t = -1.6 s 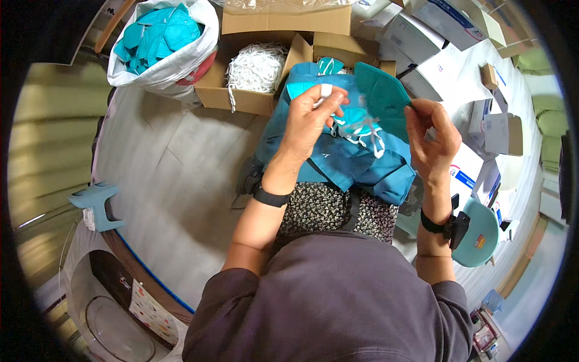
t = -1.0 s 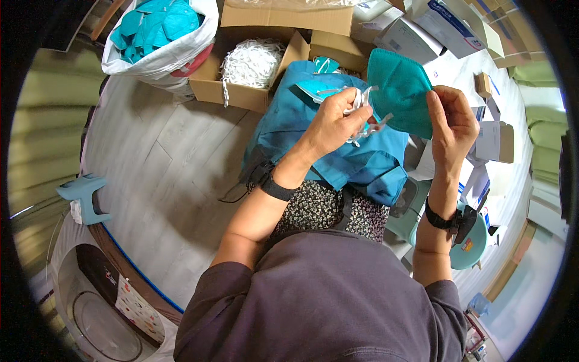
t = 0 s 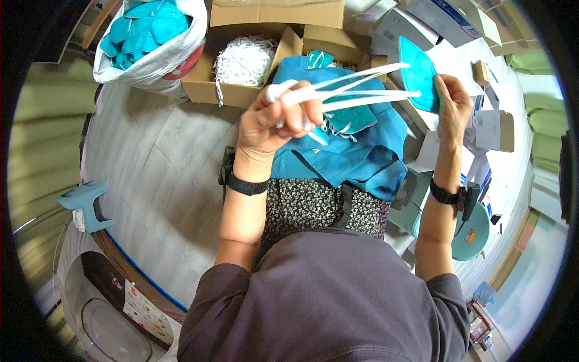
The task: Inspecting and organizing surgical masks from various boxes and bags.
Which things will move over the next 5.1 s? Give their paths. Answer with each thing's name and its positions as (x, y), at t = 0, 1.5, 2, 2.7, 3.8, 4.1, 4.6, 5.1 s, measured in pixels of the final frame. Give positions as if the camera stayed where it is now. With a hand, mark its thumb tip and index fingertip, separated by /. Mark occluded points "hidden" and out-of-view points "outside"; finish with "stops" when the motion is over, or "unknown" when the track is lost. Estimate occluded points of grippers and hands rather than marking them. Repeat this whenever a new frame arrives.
teal folded face mask: (420, 76) (389, 78) (432, 84) (396, 127) (392, 122) (387, 120) (389, 125) (383, 108)
teal folded face mask: (317, 136) (297, 94) (308, 106) (317, 103) stops
bundle of white elastic straps: (294, 98) (349, 97) (342, 124) (355, 125) (352, 130) (354, 131) (358, 125) (352, 127)
left hand: (265, 105)/(294, 126) (365, 95)/(370, 110) (354, 134)/(343, 152) (363, 112)/(370, 133) (359, 112)/(371, 128) (365, 115)/(374, 130) (365, 117)/(370, 131) (363, 136)/(360, 145)
right hand: (438, 78)/(435, 77) (401, 62)/(399, 62) (442, 75)/(440, 75) (406, 125)/(404, 92) (386, 131)/(387, 127) (381, 117)/(374, 127) (389, 104)/(387, 103) (369, 122)/(370, 125)

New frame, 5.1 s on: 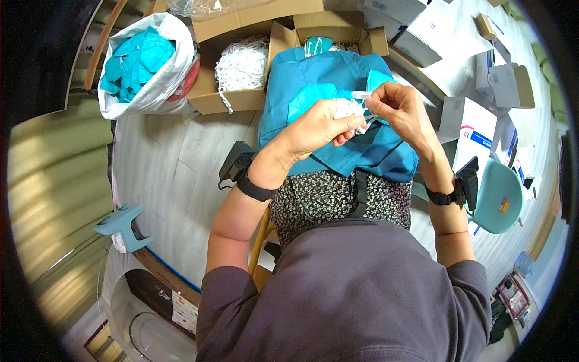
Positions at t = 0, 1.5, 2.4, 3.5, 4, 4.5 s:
teal folded face mask: (379, 84) (389, 94) (390, 100) (383, 105) (405, 136) (382, 155)
teal folded face mask: (310, 98) hidden hidden (351, 110) (346, 130) (338, 121)
bundle of white elastic straps: (351, 111) (355, 127) (356, 118) (358, 127) (306, 143) (340, 150)
left hand: (362, 120)/(362, 129) (353, 133)/(358, 129) (353, 125)/(357, 140) (365, 148)/(357, 162) (314, 160)/(308, 179) (347, 161)/(344, 181)
right hand: (368, 102)/(372, 105) (359, 147)/(358, 138) (378, 125)/(372, 104) (373, 152)/(387, 154) (458, 127)/(463, 137) (364, 148)/(357, 139)

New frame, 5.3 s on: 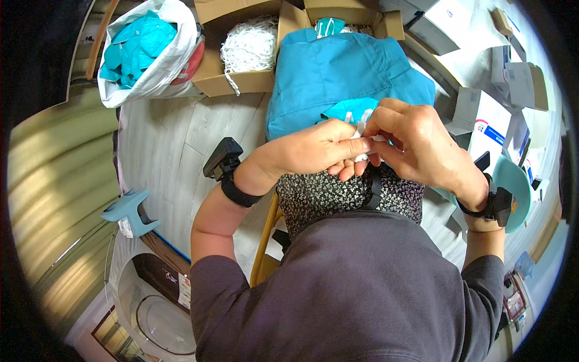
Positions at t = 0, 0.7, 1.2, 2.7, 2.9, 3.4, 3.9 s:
teal folded face mask: (403, 139) (403, 129) (403, 138) (356, 89) (380, 103) (410, 131) (408, 163)
teal folded face mask: (348, 110) (355, 112) (350, 104) (388, 185) (390, 186) (386, 183) (383, 174)
bundle of white elastic straps: (364, 143) (368, 157) (335, 171) (371, 154) (359, 163) (352, 163) (359, 122)
left hand: (371, 147)/(366, 168) (373, 171)/(359, 189) (331, 178)/(321, 194) (369, 151)/(359, 181) (357, 154)/(343, 186) (343, 154)/(332, 179) (352, 106)/(373, 126)
right hand: (383, 144)/(377, 132) (404, 166)/(408, 154) (480, 143)/(484, 138) (396, 130)/(405, 134) (442, 95)/(447, 103) (458, 76)/(458, 86) (381, 130)/(354, 96)

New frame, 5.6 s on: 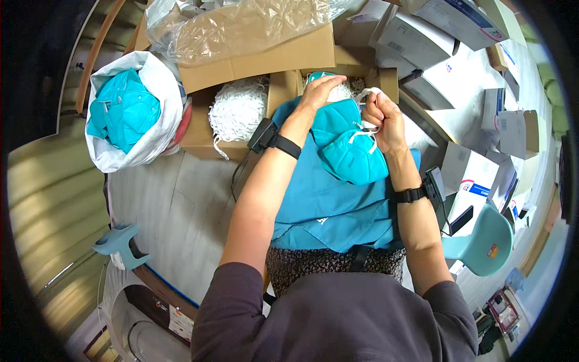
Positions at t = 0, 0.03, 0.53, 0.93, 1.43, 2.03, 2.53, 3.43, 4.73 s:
teal folded face mask: (356, 157) (356, 158) (357, 197) (361, 225) (355, 216) (355, 257) (352, 262) (334, 252) (342, 264)
teal folded face mask: (335, 120) (335, 121) (332, 146) (313, 176) (317, 182) (316, 222) (316, 222) hidden hidden
left hand: (339, 76)/(345, 78) (337, 75)/(344, 80) (345, 164)/(350, 142) (331, 191)/(330, 174) (324, 197)/(319, 195) (313, 251)/(300, 244) (344, 227)/(339, 220) (328, 224)/(322, 220) (317, 228)/(314, 224)
right hand: (382, 93)/(373, 101) (382, 92)/(372, 100) (382, 112)/(372, 115) (393, 157)/(390, 147) (364, 192)/(377, 179) (374, 228)/(377, 217) (364, 223)/(366, 211) (356, 217)/(360, 211) (337, 233)/(345, 223)

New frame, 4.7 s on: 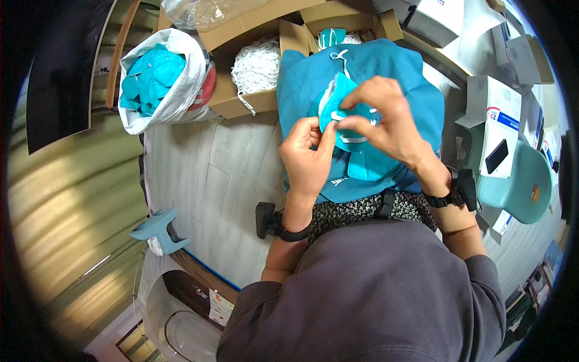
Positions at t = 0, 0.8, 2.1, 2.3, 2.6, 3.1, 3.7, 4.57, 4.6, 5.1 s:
teal folded face mask: (344, 110) (315, 107) (340, 172) stops
teal folded face mask: hidden hidden (365, 85) (358, 92) (357, 106) (317, 97) (351, 112) (325, 113) (325, 112) (327, 124)
left hand: (331, 127)/(328, 125) (329, 127)/(318, 121) (365, 120)/(359, 109) (359, 119)/(357, 119) (357, 126)/(355, 129) (336, 119)/(324, 108) (331, 135)/(340, 134) (321, 130)/(316, 127) (320, 129)/(315, 126) (320, 139)/(316, 138)
right hand: (349, 120)/(353, 106) (343, 124)/(349, 118) (368, 102)/(371, 104) (365, 111)/(368, 113) (380, 83)/(386, 80) (345, 124)/(354, 115) (358, 106)/(352, 94) (371, 76)/(373, 73) (363, 81)/(367, 77) (380, 72)/(378, 68)

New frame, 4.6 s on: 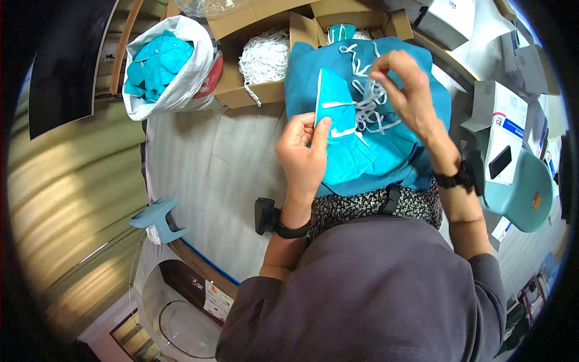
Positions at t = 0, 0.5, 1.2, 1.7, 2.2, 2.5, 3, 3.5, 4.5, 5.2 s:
teal folded face mask: (335, 103) (336, 115) (313, 115) (339, 139) (329, 132) stops
teal folded face mask: (391, 148) (391, 148) (391, 148) (389, 152) (373, 106) (371, 126) (366, 129) (360, 130) (388, 168) (394, 166)
left hand: (328, 120)/(324, 117) (328, 130)/(324, 129) (313, 138)/(304, 124) (334, 153)/(323, 127) (377, 118)/(379, 118) (373, 122)/(372, 127) (344, 126)/(343, 133) (359, 128)/(356, 129) (356, 161)/(374, 162) (376, 176)/(391, 172)
right hand: (374, 74)/(378, 71) (390, 67)/(388, 62) (387, 61)/(387, 56) (401, 145)/(407, 136) (381, 131)/(387, 119) (384, 122)/(384, 105) (409, 83)/(408, 77) (373, 119)/(379, 115) (373, 154)/(366, 141) (378, 77)/(379, 74)

